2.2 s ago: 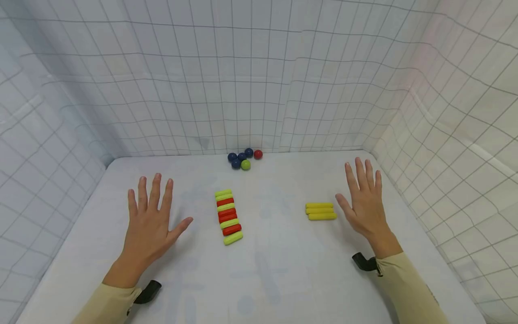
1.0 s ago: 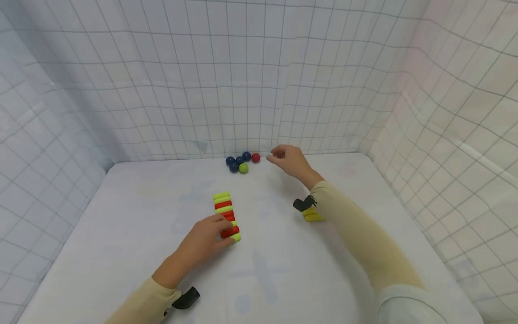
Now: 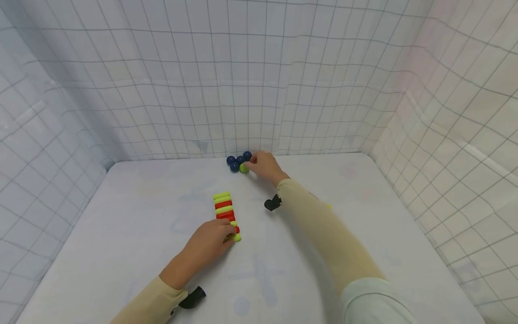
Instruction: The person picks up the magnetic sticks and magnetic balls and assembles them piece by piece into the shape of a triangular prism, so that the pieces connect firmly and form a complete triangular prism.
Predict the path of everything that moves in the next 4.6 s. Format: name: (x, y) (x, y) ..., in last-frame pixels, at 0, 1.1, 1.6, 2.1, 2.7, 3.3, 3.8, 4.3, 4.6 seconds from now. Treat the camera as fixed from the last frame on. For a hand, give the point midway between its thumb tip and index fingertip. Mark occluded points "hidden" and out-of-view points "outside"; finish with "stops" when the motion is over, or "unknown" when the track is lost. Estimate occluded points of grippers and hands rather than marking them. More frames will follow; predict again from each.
green magnetic ball: (244, 167) (253, 167) (259, 176) (270, 197) (270, 218) (269, 225) stops
short lime-green magnetic stick: (237, 238) (237, 238) (237, 237) (236, 236) (236, 236) (245, 227) (250, 226) (255, 225) (256, 226)
left hand: (226, 241) (227, 242) (226, 240) (226, 238) (226, 237) (236, 230) (243, 227) (247, 225) (247, 225)
right hand: (239, 164) (244, 168) (251, 177) (260, 198) (261, 218) (260, 226) stops

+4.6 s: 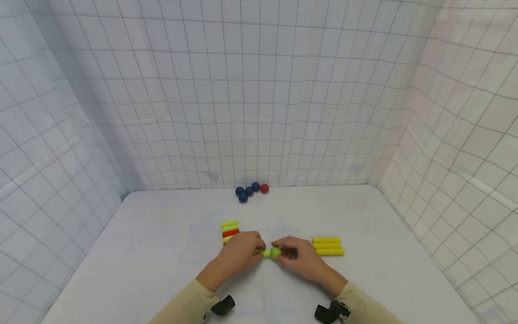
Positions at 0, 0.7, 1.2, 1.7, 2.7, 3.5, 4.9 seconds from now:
short lime-green magnetic stick: (265, 254) (261, 250) (262, 250) (262, 247) (267, 241) stops
dark blue magnetic ball: (243, 197) (243, 197) (243, 198) (246, 203) (251, 212) (256, 228) (260, 230)
left hand: (255, 253) (231, 202) (236, 198) (240, 203) (246, 211) (249, 229) (247, 227)

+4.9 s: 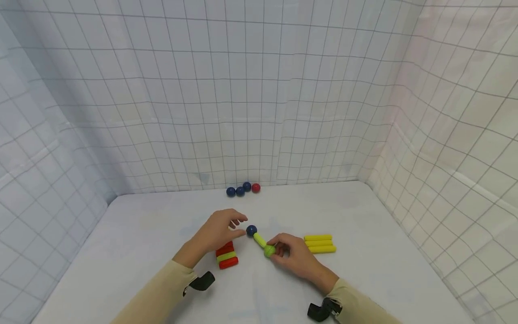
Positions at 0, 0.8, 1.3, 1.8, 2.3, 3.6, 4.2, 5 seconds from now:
short red magnetic stick: (228, 263) (232, 263) (234, 266) (241, 262) (253, 250) (258, 248) stops
left hand: (238, 228) (222, 267) (225, 271) (234, 265) (245, 252) (248, 240) (220, 191) (223, 191)

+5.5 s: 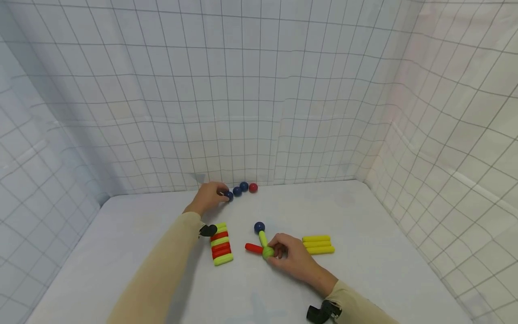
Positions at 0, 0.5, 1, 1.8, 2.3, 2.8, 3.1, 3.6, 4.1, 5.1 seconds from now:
dark blue magnetic ball: (229, 195) (232, 197) (239, 222) (241, 239) stops
short lime-green magnetic stick: (220, 225) (220, 225) (220, 225) (220, 225) (220, 225) (220, 225) (221, 224) (220, 223) (224, 218) (251, 226)
left hand: (221, 195) (225, 197) (233, 222) (233, 241) (236, 241) (221, 217) (212, 222) (211, 223) (216, 219) (244, 227)

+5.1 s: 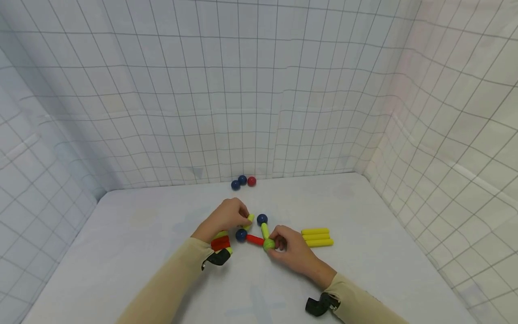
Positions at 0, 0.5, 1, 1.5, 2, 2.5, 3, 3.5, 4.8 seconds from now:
green magnetic ball: (269, 244) (269, 244) (272, 238) (274, 234) stops
short lime-green magnetic stick: (218, 224) (218, 224) (218, 224) (218, 224) (218, 224) (219, 223) (219, 214) (237, 199) (257, 205)
left hand: (243, 221) (245, 226) (245, 226) (242, 222) (214, 214) (207, 223) (209, 216) (229, 201) (249, 206)
right hand: (260, 246) (260, 245) (263, 239) (264, 235) stops

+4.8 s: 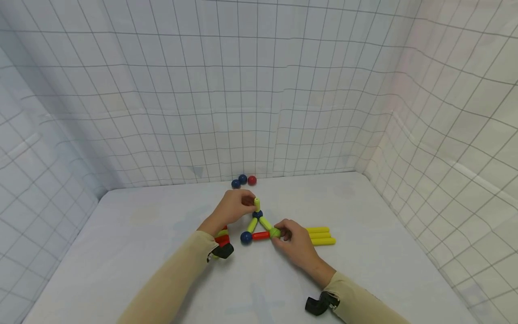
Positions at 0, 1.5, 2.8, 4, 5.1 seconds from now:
short red magnetic stick: hidden (221, 227) (257, 210) (274, 222) (276, 224)
left hand: (249, 205) (211, 227) (250, 213) (267, 224) (255, 217)

